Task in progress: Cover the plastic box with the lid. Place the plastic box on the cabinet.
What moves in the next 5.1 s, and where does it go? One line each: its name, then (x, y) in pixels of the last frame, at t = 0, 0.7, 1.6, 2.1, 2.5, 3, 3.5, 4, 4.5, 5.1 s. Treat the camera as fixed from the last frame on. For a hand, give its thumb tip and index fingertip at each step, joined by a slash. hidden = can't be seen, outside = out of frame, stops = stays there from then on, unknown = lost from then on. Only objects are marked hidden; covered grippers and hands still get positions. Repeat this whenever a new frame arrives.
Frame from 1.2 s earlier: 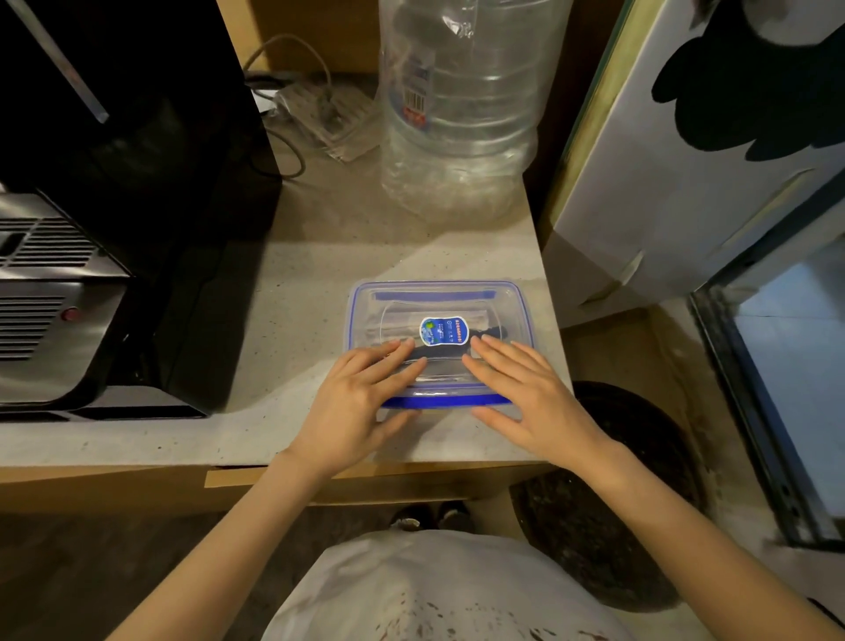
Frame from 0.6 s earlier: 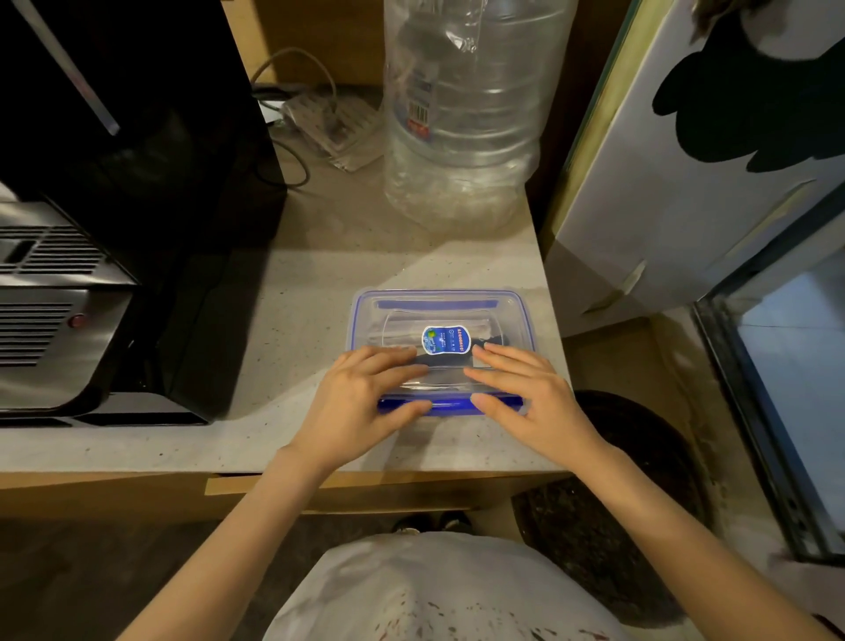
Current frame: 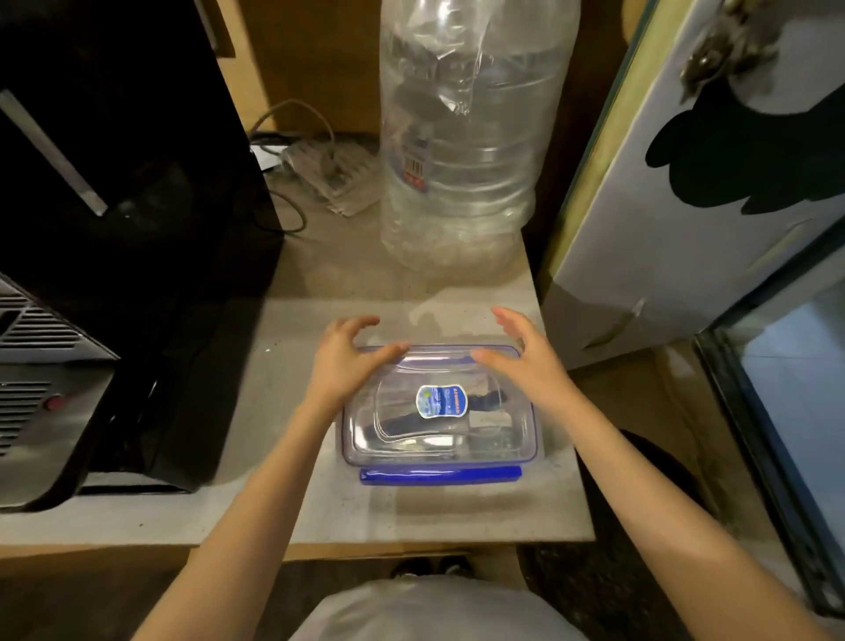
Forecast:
clear plastic box with blue-latched lid: (440, 412) (440, 411) (442, 358) (446, 346) (453, 276) outside hidden hidden hidden hidden
left hand: (408, 348)/(381, 323) (406, 355)/(396, 340) (412, 379)/(338, 313) (452, 427)/(408, 334) (446, 344)/(391, 253) outside unknown
right hand: (471, 350)/(488, 306) (469, 353)/(468, 328) (500, 340)/(514, 345) (494, 356)/(505, 341) (514, 275)/(524, 252) outside unknown

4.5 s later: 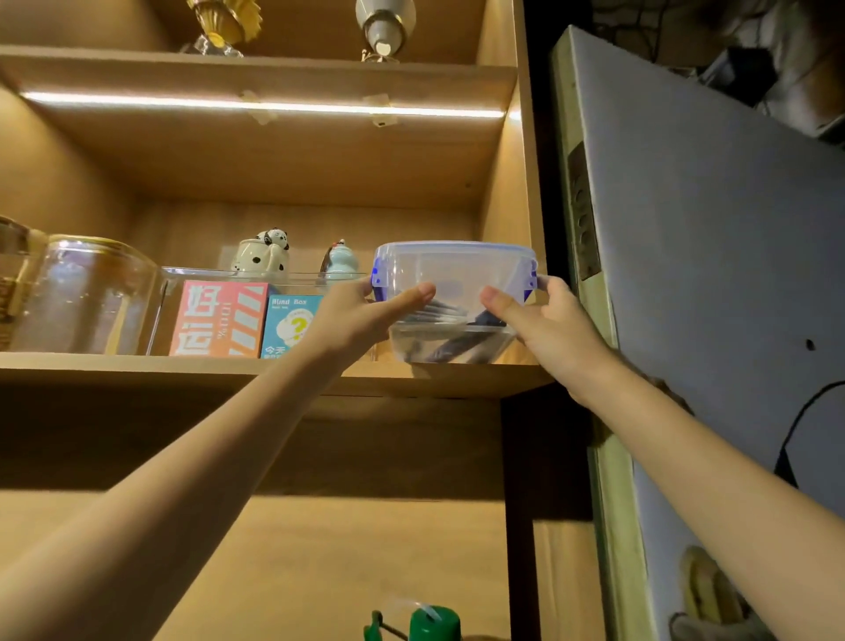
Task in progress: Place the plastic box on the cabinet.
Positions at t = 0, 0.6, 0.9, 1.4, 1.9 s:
clear plastic box with blue-latched lid: (454, 299) (443, 325) stops
left hand: (429, 286)/(424, 299) (432, 333)/(406, 352) (427, 336)/(384, 316) (422, 334)/(376, 309) (419, 349)/(391, 331)
right hand: (484, 286)/(517, 267) (456, 327)/(470, 335) (454, 331)/(467, 344) (455, 331)/(476, 339) (461, 347)/(502, 305)

